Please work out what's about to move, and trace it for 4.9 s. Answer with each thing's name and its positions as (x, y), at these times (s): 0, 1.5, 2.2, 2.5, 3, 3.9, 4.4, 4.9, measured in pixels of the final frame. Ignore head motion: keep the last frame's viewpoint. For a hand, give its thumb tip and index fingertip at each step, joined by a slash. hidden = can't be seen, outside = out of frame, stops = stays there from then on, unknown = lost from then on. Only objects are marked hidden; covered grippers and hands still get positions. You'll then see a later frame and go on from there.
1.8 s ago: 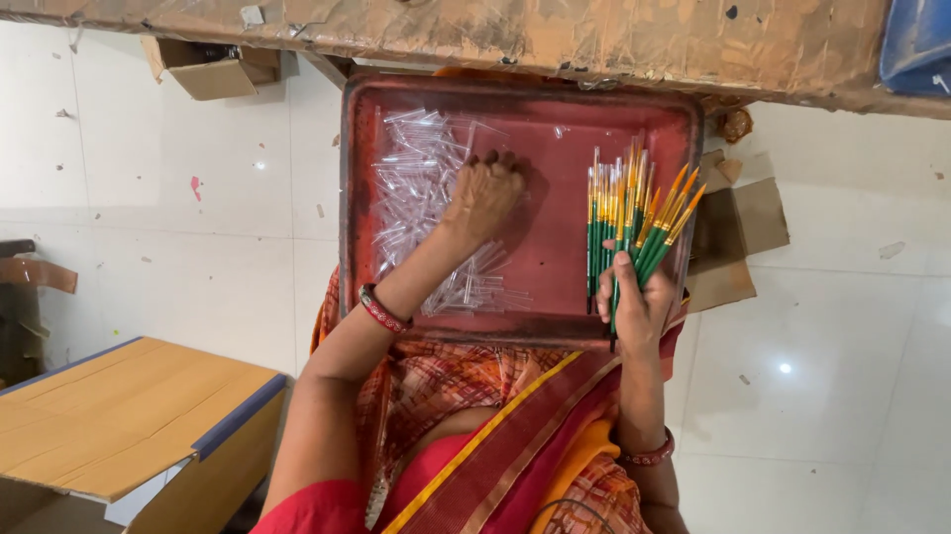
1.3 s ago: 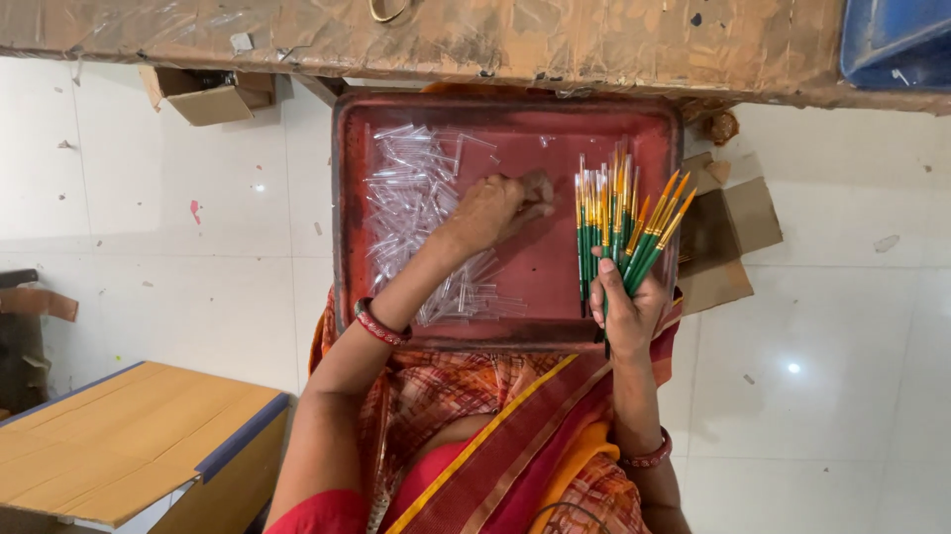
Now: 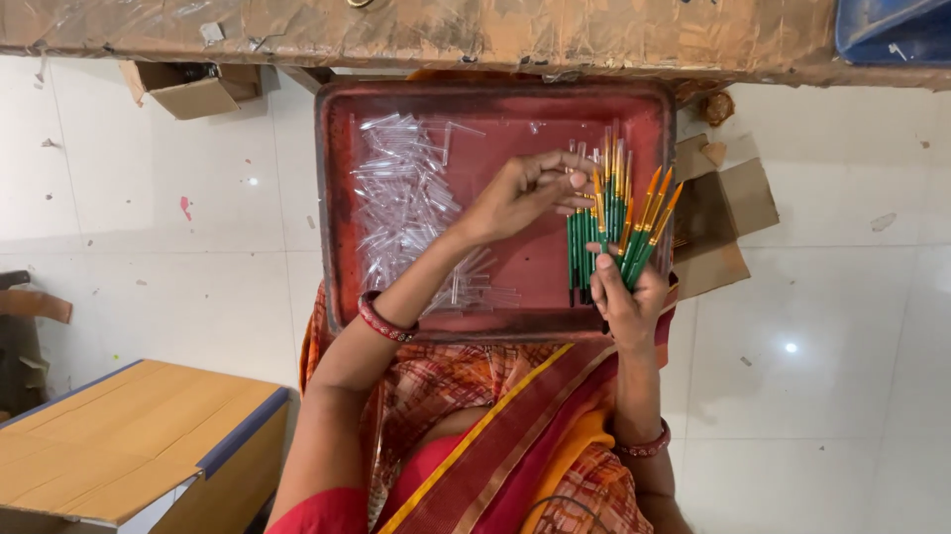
small bunch of green paintbrushes: (636, 245) (617, 241) (601, 241) (658, 223) (613, 233) (607, 249) (629, 234) (605, 260)
left hand: (574, 187)/(590, 178) (566, 184)/(580, 162) (558, 212)/(550, 212) (454, 215)/(460, 213) (473, 194)/(476, 198) (548, 172)/(566, 166) (557, 196)/(567, 176) (548, 143)/(569, 125)
right hand: (608, 255)/(595, 248) (592, 259)/(585, 253) (585, 250)/(584, 247) (638, 236)/(641, 230) (604, 243)/(594, 225) (582, 260)/(564, 253) (617, 244)/(617, 227) (585, 270)/(575, 262)

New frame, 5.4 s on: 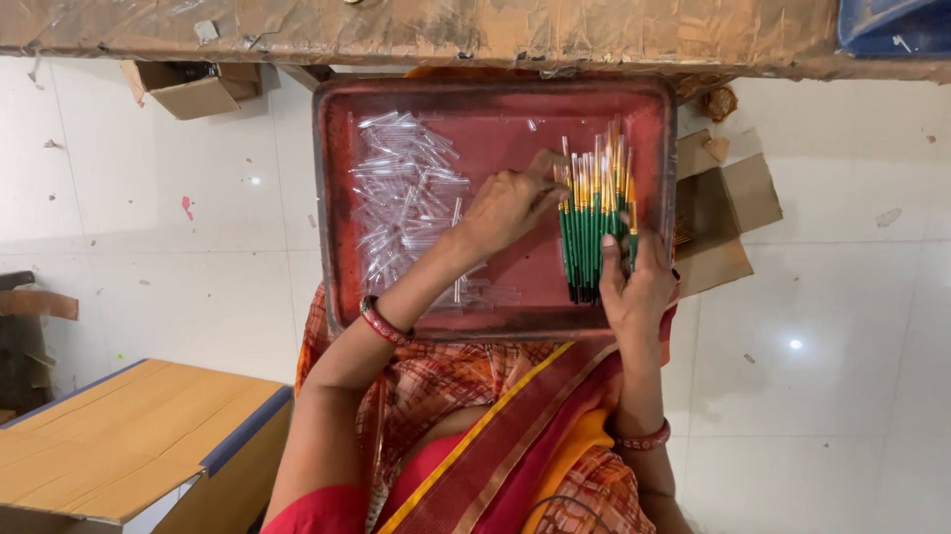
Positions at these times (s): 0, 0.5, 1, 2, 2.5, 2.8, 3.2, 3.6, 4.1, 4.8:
small bunch of green paintbrushes: (633, 242) (590, 246) (586, 240) hidden hidden hidden hidden hidden hidden hidden
clear plastic brush cap: hidden (567, 151) (580, 196) hidden hidden hidden hidden hidden hidden hidden
left hand: (562, 193)/(560, 163) (565, 163)/(582, 159) (581, 197)/(581, 202) (551, 257)/(536, 248) (577, 202)/(554, 213) (584, 202)/(558, 213) (591, 203)/(565, 213) (595, 200)/(569, 210) (592, 199)/(567, 210) (583, 195)/(559, 208)
right hand: (610, 237)/(622, 224) (587, 260)/(577, 248) (582, 253)/(572, 242) (851, 177)/(869, 166) outside outside outside outside outside unknown

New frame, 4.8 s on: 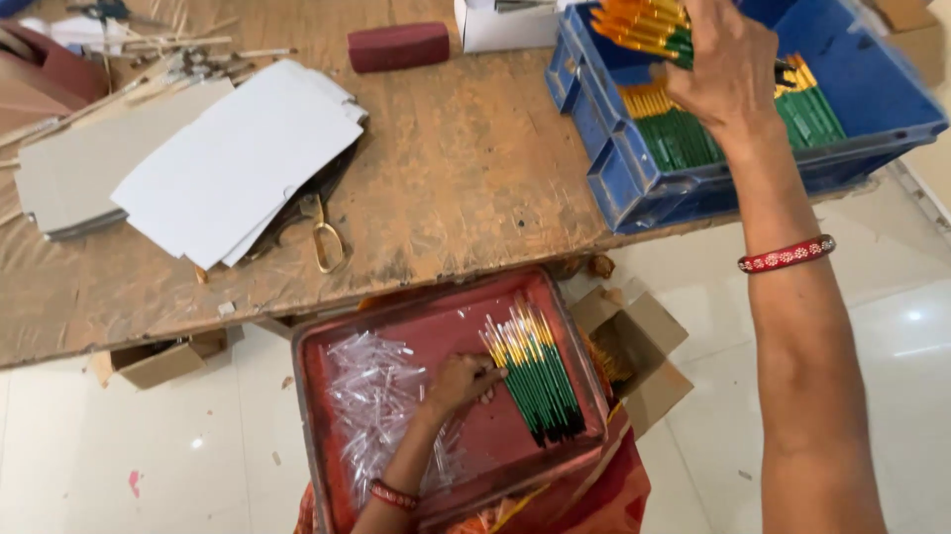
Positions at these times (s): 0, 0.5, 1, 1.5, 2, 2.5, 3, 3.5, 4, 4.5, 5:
large bunch of green paintbrushes: (676, 39) (558, 173) (534, 324) (508, 394) (495, 404) (492, 404) (520, 504) (538, 520) (534, 517) (507, 411) (516, 406)
left hand: (506, 372)/(493, 386) (504, 379)/(491, 392) (488, 358)/(484, 322) (521, 389)/(517, 378) (506, 389)/(500, 380) (500, 388)/(486, 367) (508, 484)/(506, 442) (497, 522)/outside (494, 515)/(517, 530) (517, 414)/(502, 375) (504, 388)/(510, 378)
right hand: (662, 71)/(683, 16) (515, 182)/(529, 174) (501, 352)/(507, 347) (493, 453)/(492, 445) (473, 445)/(481, 433) (477, 444)/(480, 439) (482, 473)/(481, 458) (480, 517)/(480, 498) (479, 517)/(478, 497) (477, 463)/(485, 431) (482, 443)/(493, 420)

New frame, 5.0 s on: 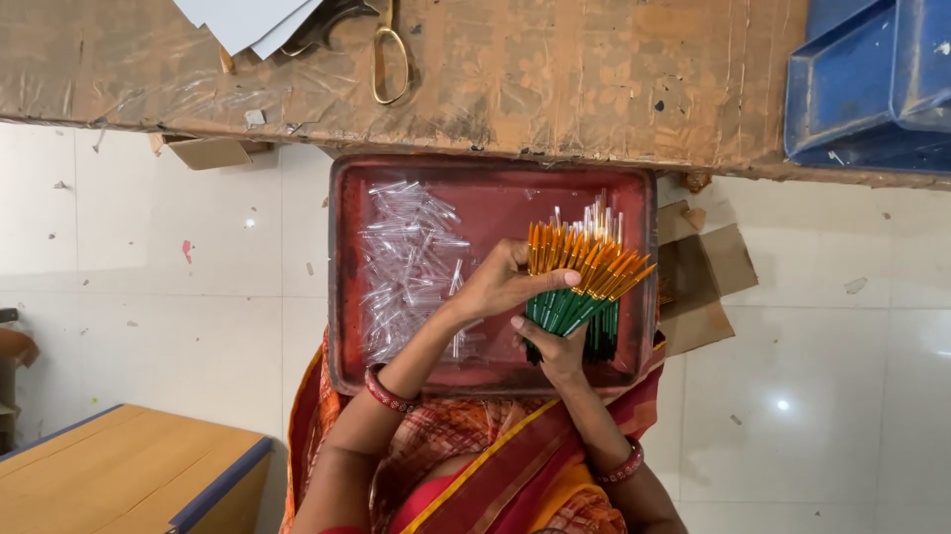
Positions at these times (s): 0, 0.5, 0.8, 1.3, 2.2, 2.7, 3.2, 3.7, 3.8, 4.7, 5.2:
large bunch of green paintbrushes: (571, 294) (566, 290) (568, 284) (560, 285) (568, 277) (644, 279) (665, 292) (669, 302) (664, 299) (639, 321) (637, 297)
left hand: (571, 279)/(579, 266) (568, 281)/(571, 259) (578, 277)/(568, 253) (578, 304)/(580, 273) (582, 289)/(575, 265) (482, 204)/(483, 186) (449, 229)/(449, 226) (446, 225)/(448, 226) (465, 227)/(465, 227) (543, 217)/(561, 213) (544, 235)/(540, 222)
right hand: (518, 318)/(537, 298) (515, 314)/(532, 303) (518, 312)/(531, 298) (515, 322)/(530, 289) (512, 309)/(531, 275) (584, 290)/(588, 285) (612, 293)/(628, 276) (609, 308)/(621, 290) (601, 308)/(615, 292) (570, 325)/(586, 303) (591, 297)/(604, 293)

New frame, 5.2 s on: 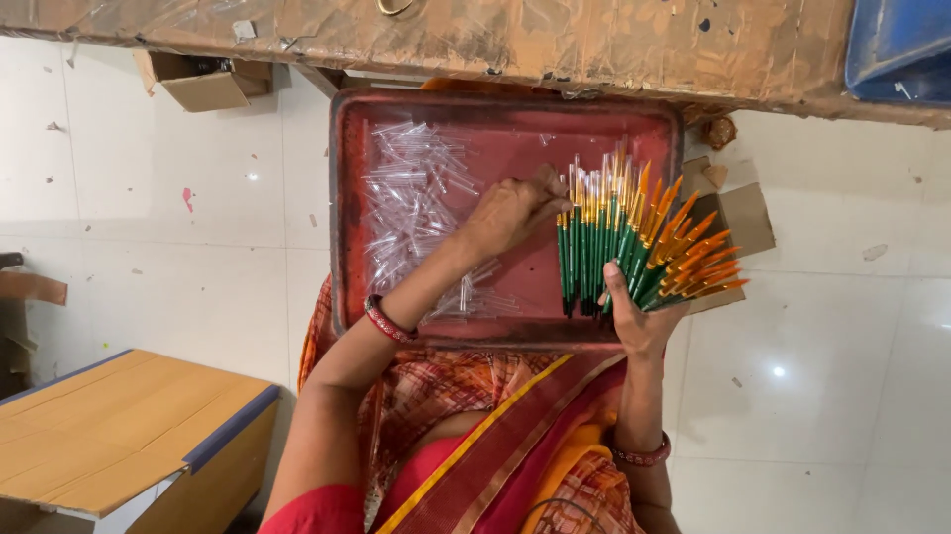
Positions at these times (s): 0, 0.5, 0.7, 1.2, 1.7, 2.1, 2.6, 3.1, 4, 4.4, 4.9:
large bunch of green paintbrushes: (658, 264) (658, 293) (653, 293) (628, 249) (623, 264) (647, 257) (650, 258) (651, 277) (646, 278) (623, 267) (673, 251)
clear plastic brush cap: hidden hidden hidden hidden hidden hidden hidden hidden (564, 153) (578, 198) hidden
left hand: (563, 196)/(558, 182) (555, 140)/(575, 142) (562, 153)/(581, 161) (510, 154)/(506, 150) (453, 179)/(454, 174) (478, 186)/(475, 185) (544, 190)/(551, 179) (568, 185)/(587, 183) (556, 166)/(582, 164) (576, 219)/(560, 219) (491, 235)/(463, 223)
right hand: (610, 263)/(623, 259) (589, 295)/(605, 277) (587, 295)/(602, 277) (617, 259)/(633, 259) (574, 276)/(574, 270) (596, 260)/(605, 252) (588, 269)/(600, 253) (582, 278)/(592, 263) (584, 283)/(597, 268) (582, 268)/(600, 253) (620, 249)/(626, 249)

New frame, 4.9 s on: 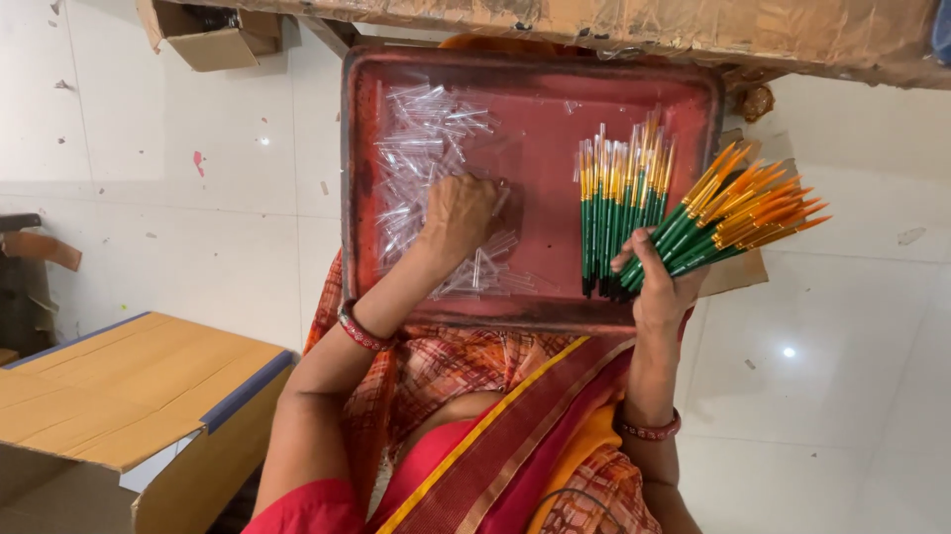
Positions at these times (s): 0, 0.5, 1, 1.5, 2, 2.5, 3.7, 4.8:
large bunch of green paintbrushes: (698, 233) (662, 238) (657, 262) (658, 259) (642, 241) (684, 248) (684, 232) (651, 225)
clear plastic brush cap: hidden hidden (573, 129) (578, 126) (597, 168) hidden hidden hidden
left hand: (504, 212)/(474, 198) (544, 186)/(536, 174) (564, 116)/(586, 120) (555, 109)/(580, 102) (596, 162)/(585, 166) (594, 165)/(608, 159) (547, 202)/(543, 196) (553, 146)/(561, 144)
right hand: (642, 229)/(648, 230) (602, 242)/(609, 226) (592, 263)/(596, 251) (594, 258)/(605, 244) (600, 241)/(629, 221) (628, 244)/(637, 234) (630, 232)/(632, 233) (619, 226)/(636, 233)

